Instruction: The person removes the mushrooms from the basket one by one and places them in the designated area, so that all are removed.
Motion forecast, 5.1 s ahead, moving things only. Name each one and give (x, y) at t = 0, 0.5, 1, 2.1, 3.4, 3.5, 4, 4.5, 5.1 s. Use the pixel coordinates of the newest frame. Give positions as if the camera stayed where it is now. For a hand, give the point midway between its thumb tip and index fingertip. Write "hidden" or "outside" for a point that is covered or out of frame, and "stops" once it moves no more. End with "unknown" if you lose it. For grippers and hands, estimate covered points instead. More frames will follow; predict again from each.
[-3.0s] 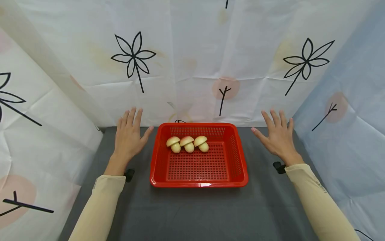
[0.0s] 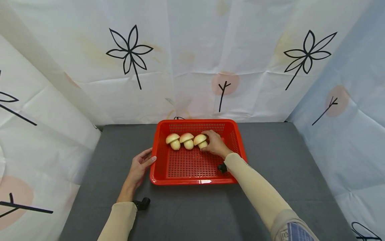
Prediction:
cream toy mushroom: (201, 141) (201, 136) (211, 133) (255, 130) (251, 141) stops
right hand: (200, 142) (200, 136) (210, 135) (255, 131) (252, 141) (252, 141) (251, 141) (254, 139) (247, 128)

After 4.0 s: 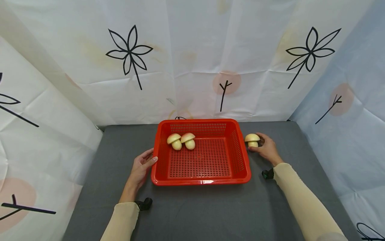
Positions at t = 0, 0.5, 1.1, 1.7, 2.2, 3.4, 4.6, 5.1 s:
cream toy mushroom with pink cap: (188, 141) (188, 141) (188, 141) (188, 141) (188, 141) (189, 140) (191, 138) (202, 136)
right hand: (253, 141) (256, 139) (249, 128) (218, 127) (199, 132) (186, 141) (189, 139) (201, 136)

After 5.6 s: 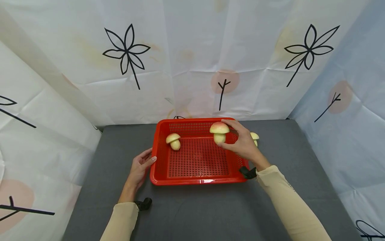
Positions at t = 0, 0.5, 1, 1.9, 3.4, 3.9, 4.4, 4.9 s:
cream toy mushroom with pink cap: (220, 133) (239, 130) (259, 132) (269, 140) (266, 139) stops
right hand: (219, 133) (239, 131) (260, 132) (270, 140) (267, 140) (269, 138) (270, 134) (263, 130)

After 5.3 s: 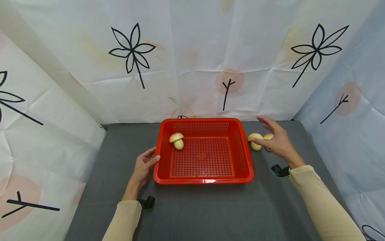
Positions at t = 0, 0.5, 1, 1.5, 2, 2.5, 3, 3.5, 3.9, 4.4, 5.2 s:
cream toy mushroom: (177, 141) (177, 141) (177, 141) (177, 141) (177, 141) (177, 140) (176, 144) (177, 144) (178, 142) (182, 137) (200, 137)
right hand: (255, 128) (234, 129) (208, 132) (188, 136) (181, 139) (176, 141) (175, 145) (175, 145) (176, 143) (180, 138) (199, 139)

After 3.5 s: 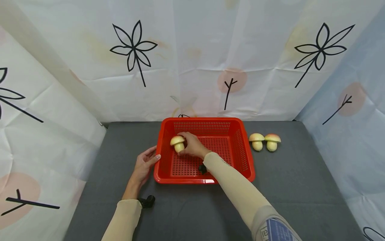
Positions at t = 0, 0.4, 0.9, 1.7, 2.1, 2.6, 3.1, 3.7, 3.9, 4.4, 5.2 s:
cream toy mushroom: (178, 143) (179, 142) (183, 136) (202, 136) (215, 136) (229, 136) (243, 135) (267, 136) (273, 136) (288, 137) (289, 143)
right hand: (176, 144) (177, 143) (181, 137) (201, 138) (214, 138) (229, 138) (243, 137) (267, 138) (273, 138) (289, 137) (290, 143)

